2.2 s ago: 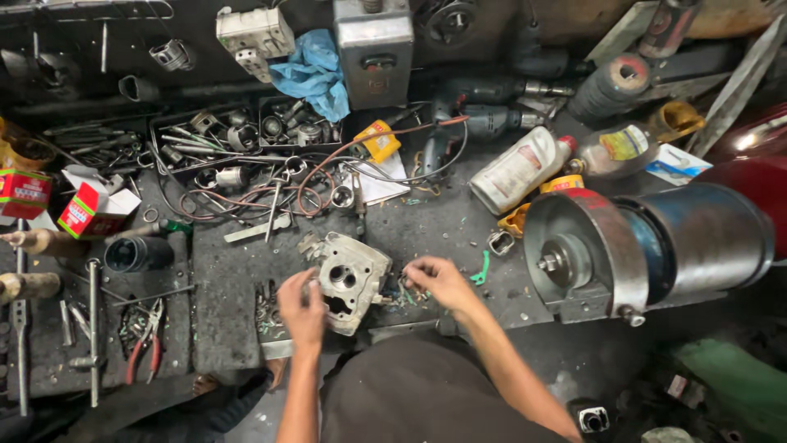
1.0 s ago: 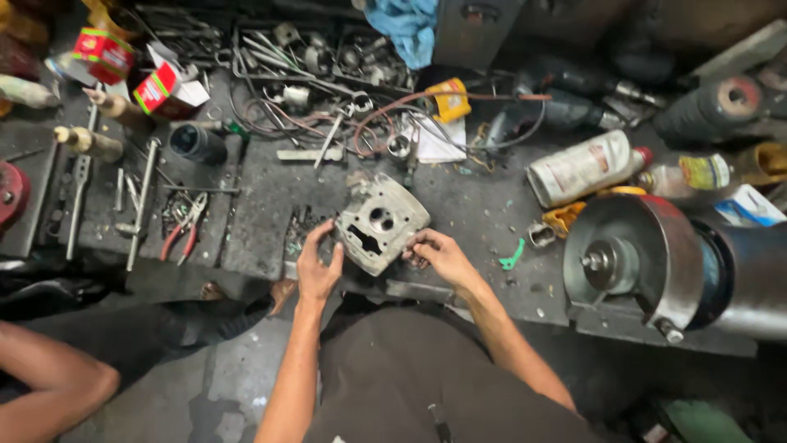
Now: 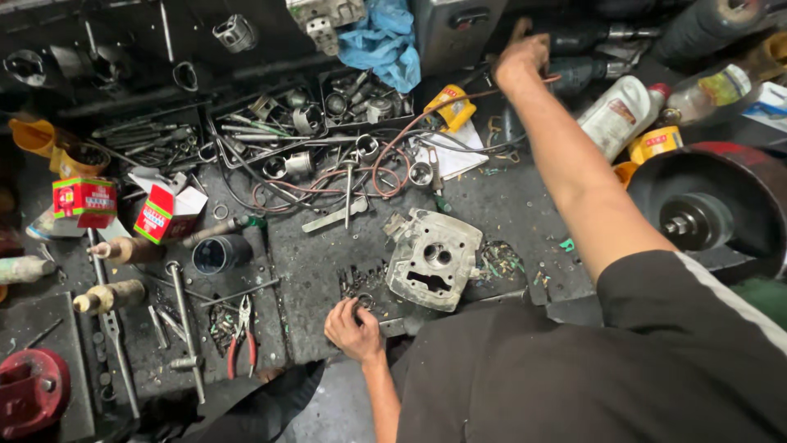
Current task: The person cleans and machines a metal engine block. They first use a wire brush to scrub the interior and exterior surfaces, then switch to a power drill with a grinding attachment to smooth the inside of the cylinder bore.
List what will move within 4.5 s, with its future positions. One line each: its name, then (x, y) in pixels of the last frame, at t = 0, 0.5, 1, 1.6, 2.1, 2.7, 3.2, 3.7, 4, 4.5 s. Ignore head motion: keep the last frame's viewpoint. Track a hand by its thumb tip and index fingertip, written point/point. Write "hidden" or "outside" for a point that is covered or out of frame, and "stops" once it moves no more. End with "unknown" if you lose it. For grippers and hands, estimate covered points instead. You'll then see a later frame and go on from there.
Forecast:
silver metal engine cylinder head: (434, 260) (434, 260) (434, 260) (434, 260) (434, 260) (434, 260) (452, 261) (446, 261) (398, 286) (372, 296)
dark grey power drill with red cord: (556, 39) (586, 34) (706, 74) (487, 329) (486, 335) (529, 294) (690, 216) (715, 214) (697, 205) (531, 244)
left hand: (354, 306)/(353, 299) (351, 303)/(347, 296) (376, 309)/(354, 301) (396, 285)/(432, 279) (419, 309)/(444, 294) (500, 284)/(517, 261) (441, 269)/(412, 254) (439, 256)/(414, 252) (389, 288)/(374, 299) (359, 327)/(355, 324)
right hand: (500, 67)/(535, 10) (539, 61)/outside (685, 140)/(770, 93) (539, 330)/(531, 297) (523, 337)/(497, 289) (538, 314)/(539, 236) (680, 282)/(661, 207) (703, 275)/(666, 209) (676, 275)/(648, 210) (580, 287)/(547, 233)

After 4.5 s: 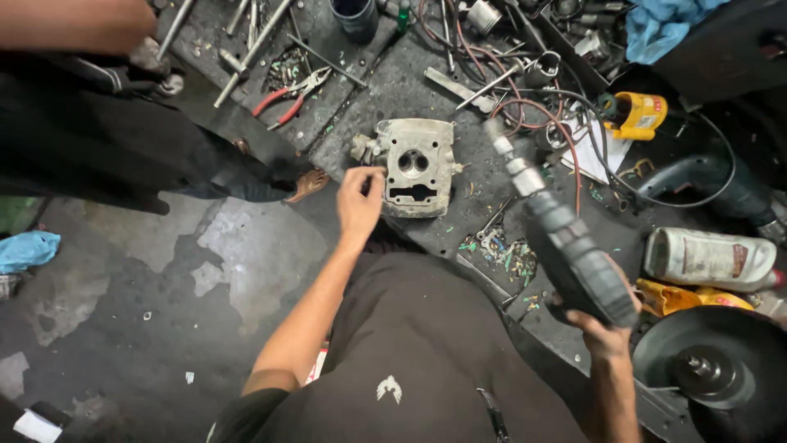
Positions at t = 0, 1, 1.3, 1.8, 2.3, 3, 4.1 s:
silver metal engine cylinder head: (416, 166) (384, 151) (385, 155) (396, 160) (405, 165) (404, 158) (400, 171)
dark grey power drill with red cord: (578, 256) (522, 158) (456, 68) (374, 115) (400, 241) (414, 247) (463, 273)
left hand: (380, 176)/(379, 171) (352, 161)/(345, 125) (354, 163)/(345, 128) (359, 169)/(350, 141) (365, 177)/(357, 134) (378, 168)/(363, 120) (358, 157)/(351, 141)
right hand: (575, 318)/(599, 261) (542, 188)/(539, 146) (481, 68)/(477, 60) (317, 210)/(324, 177) (402, 302)/(397, 223) (423, 299)/(448, 222) (455, 320)/(485, 268)

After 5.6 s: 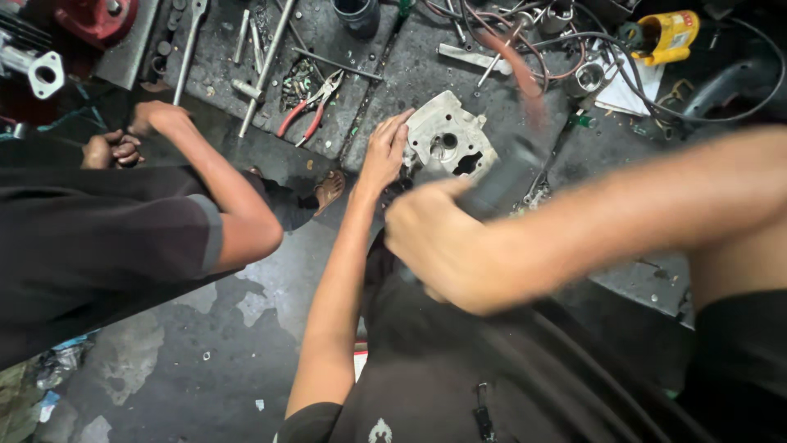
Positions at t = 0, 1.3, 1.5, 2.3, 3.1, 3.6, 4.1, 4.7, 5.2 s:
dark grey power drill with red cord: (486, 197) (410, 58) (376, 132) (520, 216) (449, 46) (418, 159) (480, 228) (523, 192) (456, 41)
right hand: (447, 279)/(444, 226) (456, 72)/(438, 38) (372, 137)/(328, 105) (535, 275)/(537, 201) (507, 91)/(502, 75) (375, 235)/(363, 200) (490, 280)/(486, 209) (532, 245)/(528, 166) (503, 59)/(507, 21)

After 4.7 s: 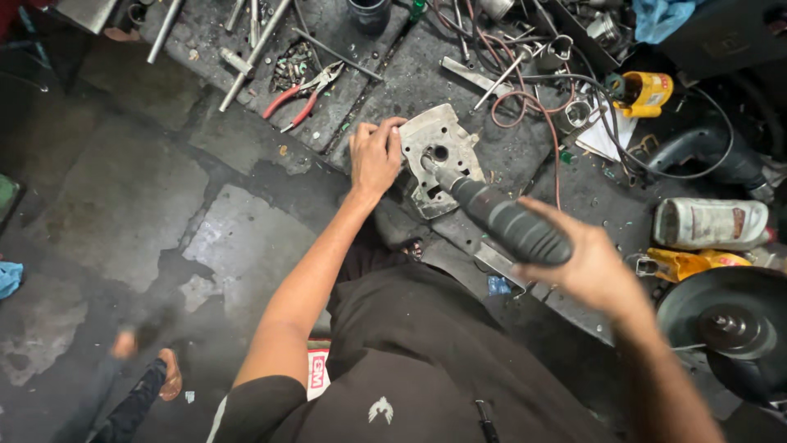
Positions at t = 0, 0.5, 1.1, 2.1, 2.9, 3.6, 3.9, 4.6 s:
silver metal engine cylinder head: (440, 158) (442, 163) (434, 141) (437, 159) (440, 157) stops
dark grey power drill with red cord: (510, 223) (469, 62) (465, 175) (544, 253) (538, 217) (535, 252) (516, 231) hidden
left hand: (397, 131)/(403, 123) (395, 127)/(401, 120) (393, 126)/(392, 111) (394, 127)/(399, 121) (397, 135)/(414, 112) (401, 130)/(414, 116) (399, 128)/(405, 107) (393, 120)/(392, 99)
right hand: (513, 276)/(519, 197) (513, 89)/(521, 53) (412, 263)/(405, 220) (536, 317)/(560, 247) (544, 266)/(539, 215) (535, 302)/(542, 247) (534, 280)/(543, 218) unknown

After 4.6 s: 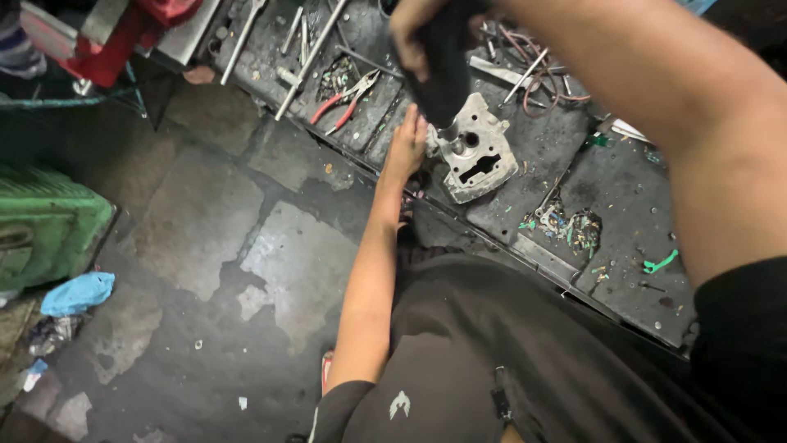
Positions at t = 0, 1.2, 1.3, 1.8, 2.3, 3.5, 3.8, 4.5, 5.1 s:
dark grey power drill with red cord: hidden (581, 246) (571, 236) (577, 106) (419, 61) (561, 260) (542, 227) (499, 244) (551, 233)
left hand: (425, 117)/(423, 98) (419, 118)/(425, 108) (420, 118)/(425, 108) (421, 121)/(428, 113) (414, 121)/(410, 120) (423, 117)/(427, 110) (425, 119)/(432, 112) stops

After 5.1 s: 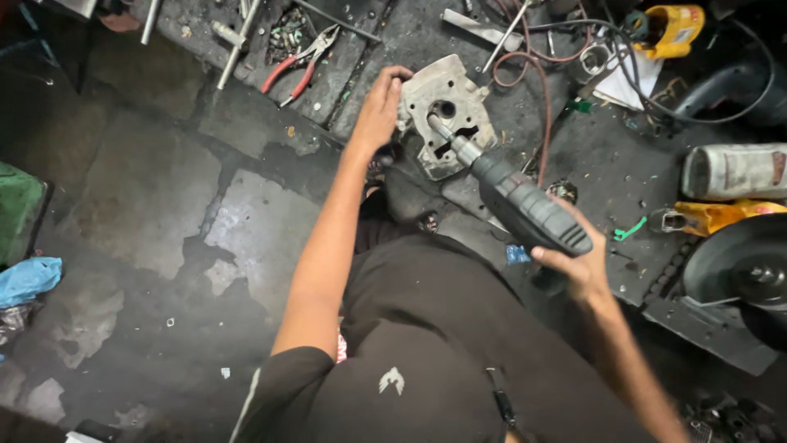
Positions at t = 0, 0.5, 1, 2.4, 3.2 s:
dark grey power drill with red cord: (526, 208) (533, 35) (406, 83) (543, 167) (476, 153)
right hand: (539, 248)/(554, 196) (574, 74)/(566, 49) (394, 110)/(389, 60) (549, 209)/(553, 139) (437, 211)/(417, 142)

